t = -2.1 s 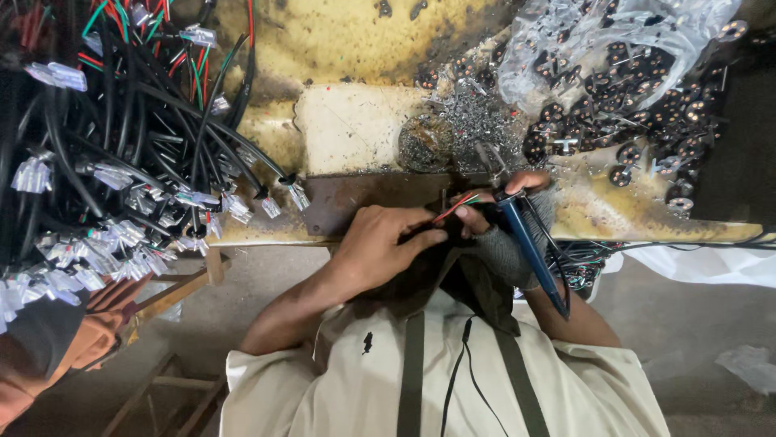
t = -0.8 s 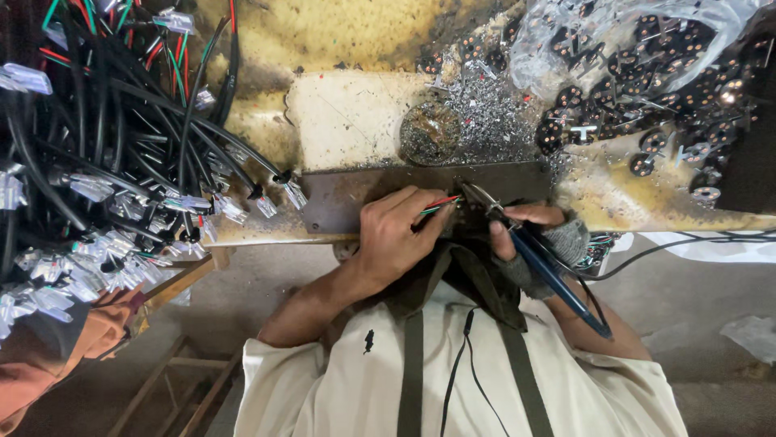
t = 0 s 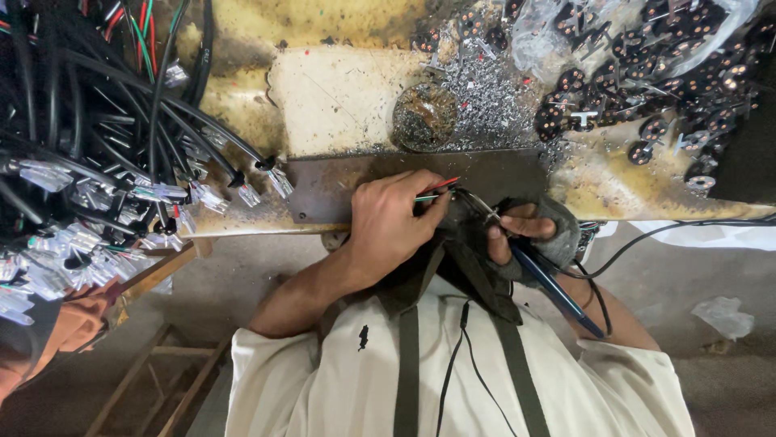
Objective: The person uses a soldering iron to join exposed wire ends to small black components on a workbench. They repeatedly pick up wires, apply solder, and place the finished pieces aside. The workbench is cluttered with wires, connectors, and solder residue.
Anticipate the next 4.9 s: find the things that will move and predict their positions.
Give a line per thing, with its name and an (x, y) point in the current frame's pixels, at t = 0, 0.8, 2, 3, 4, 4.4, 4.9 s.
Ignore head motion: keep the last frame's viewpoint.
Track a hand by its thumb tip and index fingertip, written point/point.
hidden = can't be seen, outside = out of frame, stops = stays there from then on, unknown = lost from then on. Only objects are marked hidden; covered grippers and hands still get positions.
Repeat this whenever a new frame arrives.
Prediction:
blue soldering iron: (531, 261) (527, 267) (515, 212) (515, 213) (524, 216) (525, 221) (514, 223)
black cable with red and green wires: (421, 199) (422, 192) (421, 199) (426, 204) (433, 209) (428, 204) (392, 177)
small round black component: (456, 194) (456, 194) (455, 196) (467, 193) (467, 188) (469, 213) (445, 182)
left hand: (445, 193)/(440, 183) (448, 193)/(438, 189) (448, 194)/(434, 188) (441, 198)/(439, 191) (367, 248)/(369, 239) (451, 201)/(449, 190) (412, 160)/(406, 164)
right hand: (489, 225)/(506, 223) (498, 230)/(509, 228) (455, 200)/(490, 170) (458, 184)/(474, 178) (461, 189)/(510, 165) (464, 184)/(484, 188) (456, 187)/(497, 174)

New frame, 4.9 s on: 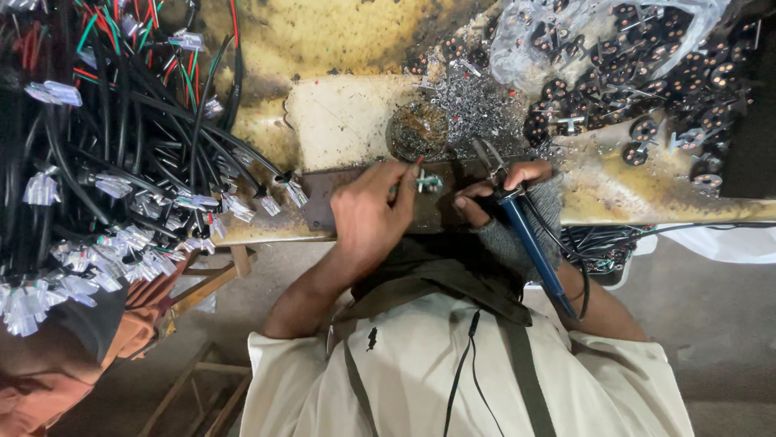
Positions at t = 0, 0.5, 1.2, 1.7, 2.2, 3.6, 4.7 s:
blue soldering iron: (521, 231) (519, 238) (505, 241) (507, 276) (517, 275) (532, 272) (610, 131)
black cable with red and green wires: (398, 188) (414, 209) (415, 219) (427, 216) (430, 216) stops
small round black component: (429, 183) (449, 208) (441, 201) (447, 198) stops
left hand: (415, 172)/(410, 176) (437, 190)/(424, 196) (438, 210)/(428, 206) (447, 204)/(433, 207) stops
right hand: (464, 198)/(500, 184) (462, 217)/(499, 197) (462, 226)/(480, 211) (492, 239)/(508, 241) (499, 237)/(504, 247) (502, 237)/(518, 233) (566, 84)/(601, 74)

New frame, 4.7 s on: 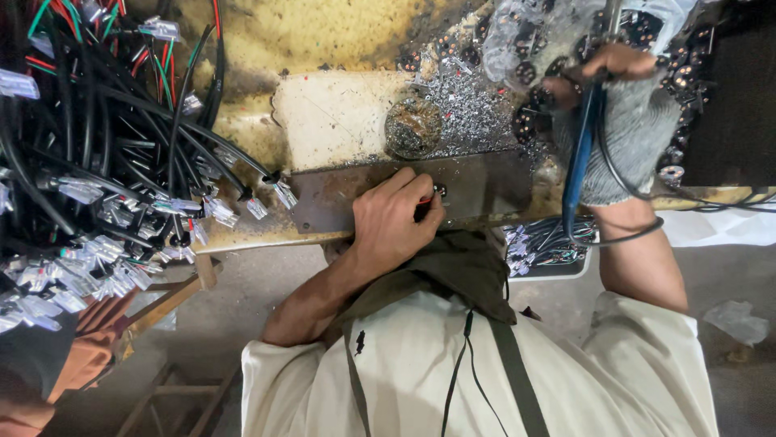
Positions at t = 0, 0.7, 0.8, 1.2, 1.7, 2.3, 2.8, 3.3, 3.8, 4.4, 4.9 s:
blue soldering iron: (588, 127) (494, 229) (510, 220) (476, 234) (504, 217) (496, 213) (485, 213) (484, 214) (487, 213) (525, 210) (505, 217)
black cable with red and green wires: (422, 209) (423, 211) (421, 209) (422, 210) (423, 211) (377, 201) hidden hidden hidden hidden hidden
black cable with red and green wires: (219, 70) (219, 70) (219, 70) (219, 70) (219, 70) (219, 70) (215, 73) (205, 78) (7, 142) (425, 205) (417, 203)
small round black component: (439, 191) (440, 192) (439, 192) (438, 192) (439, 192) (417, 192) hidden hidden hidden hidden hidden
small round black component: hidden (465, 179) (465, 179) (468, 179) (470, 180) (446, 178) stops
left hand: (439, 197)/(422, 200) (439, 200)/(423, 201) (438, 197)/(422, 201) (437, 201)/(423, 201) (438, 198)/(423, 200) (383, 199)/(378, 183) (204, 108)/(196, 110) (201, 120)/(190, 116) (33, 138)/(48, 127) (438, 204)/(434, 197) (436, 191)/(427, 186)
right hand: (547, 84)/(579, 75) (475, 201)/(473, 190) (485, 193)/(482, 176) (472, 208)/(460, 189) (460, 193)/(499, 173) (446, 187)/(486, 167) (441, 186)/(474, 171) (442, 184)/(475, 174) (449, 189)/(479, 175) (462, 185)/(513, 163) (454, 190)/(481, 178)

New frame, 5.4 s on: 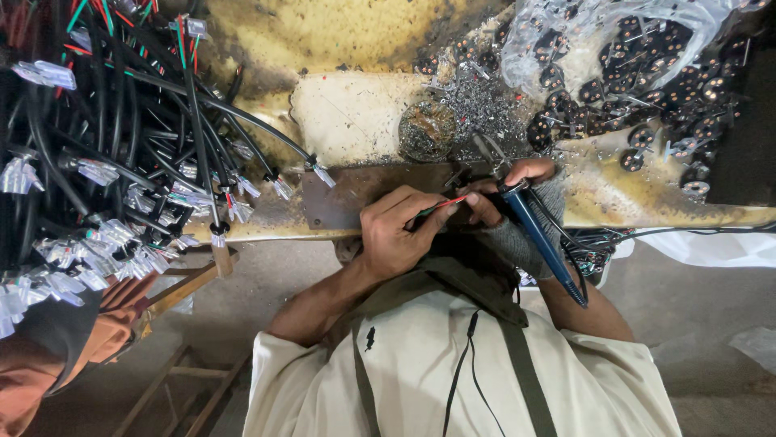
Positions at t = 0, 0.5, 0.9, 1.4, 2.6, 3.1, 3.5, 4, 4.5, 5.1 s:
blue soldering iron: (525, 218) (517, 227) (506, 231) (522, 227) (532, 271) (547, 270) (525, 276) (532, 274) (512, 218) (518, 250)
black cable with red and green wires: (422, 215) (397, 167) (403, 193) (424, 215) (429, 207) (432, 208) (432, 208) (431, 208) (429, 203) (419, 208)
small round black component: (458, 178) (458, 178) (458, 178) (458, 178) (458, 178) (458, 178) (458, 178) (458, 178) (458, 188) (458, 199)
left hand: (449, 206)/(443, 199) (414, 150)/(401, 150) (436, 188)/(420, 190) (449, 207)/(441, 196) (449, 199)/(437, 199) (450, 199)/(436, 202) (450, 200)/(436, 202) (449, 200)/(435, 203) (451, 196)/(432, 198) (443, 212)/(438, 199)
right hand: (473, 192)/(514, 175) (474, 203)/(505, 189) (466, 213)/(485, 196) (467, 212)/(502, 190) (501, 232)/(510, 241) (509, 237)/(519, 233) (502, 238)/(512, 236) (503, 244)/(515, 240) (462, 198)/(491, 182) (470, 222)/(478, 209)

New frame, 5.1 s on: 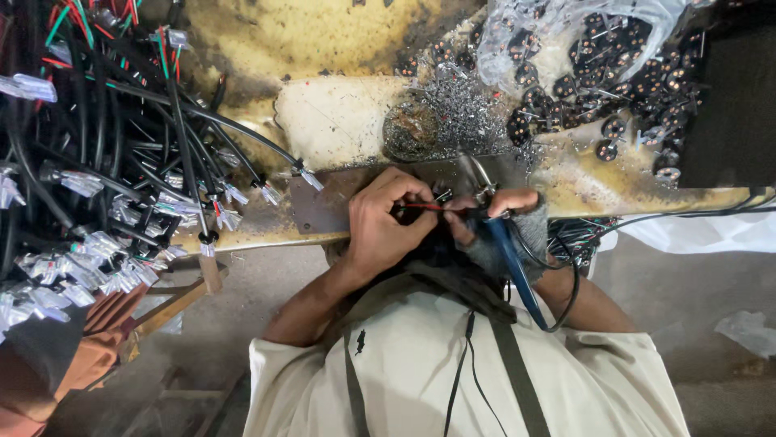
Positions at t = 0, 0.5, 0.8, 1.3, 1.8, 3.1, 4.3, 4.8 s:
blue soldering iron: (506, 245) (508, 253) (513, 250) (512, 268) (495, 271) (503, 225) (500, 234) (486, 239)
black cable with red and green wires: (406, 208) (421, 221) (429, 233) (426, 218) (428, 221) (400, 222) (379, 166) (397, 207)
small round black component: (444, 195) (448, 194) (448, 210) (447, 234) (449, 236) hidden (408, 169) (429, 199)
left hand: (431, 211)/(424, 197) (448, 215)/(445, 199) (448, 227)/(447, 218) (440, 201)/(427, 206) (443, 203)/(430, 209) (431, 217)/(425, 215) (397, 144)/(386, 153) (425, 188)/(418, 189)
right hand: (457, 220)/(464, 207) (475, 219)/(481, 205) (466, 223)/(479, 219) (483, 232)/(500, 229) (476, 239)/(478, 238) (473, 200)/(490, 187) (444, 207)/(483, 189) (434, 217)/(452, 203)

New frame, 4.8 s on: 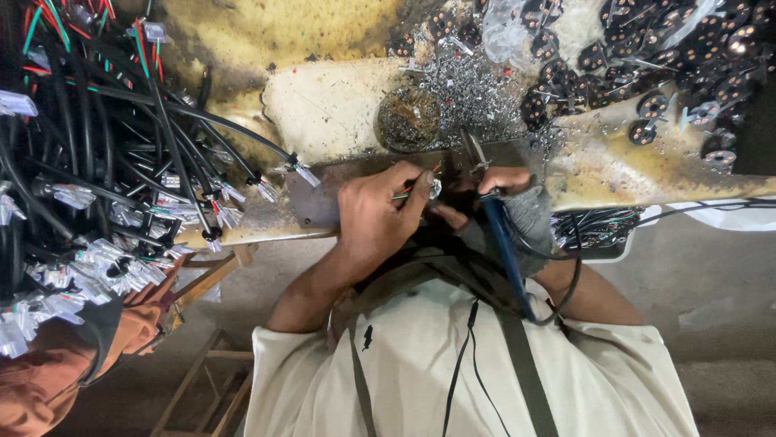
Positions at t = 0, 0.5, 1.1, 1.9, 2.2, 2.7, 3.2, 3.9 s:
blue soldering iron: (500, 228) (495, 228) (521, 251) (516, 269) (527, 269) (530, 270) (552, 261) (583, 163)
black cable with red and green wires: (400, 198) (401, 210) (422, 214) (428, 210) stops
left hand: (430, 177)/(423, 178) (437, 207)/(431, 203) (441, 198)/(430, 198) (444, 198)/(431, 194) (443, 200)/(430, 195) (443, 199)/(430, 194) (442, 199)/(430, 196) (442, 192)/(428, 194)
right hand: (444, 204)/(463, 189) (462, 204)/(469, 206) (493, 209)/(504, 198) (499, 232)/(511, 227) (502, 236)/(514, 232) (497, 231)/(512, 224) (507, 230)/(524, 224) (549, 129)/(583, 110)

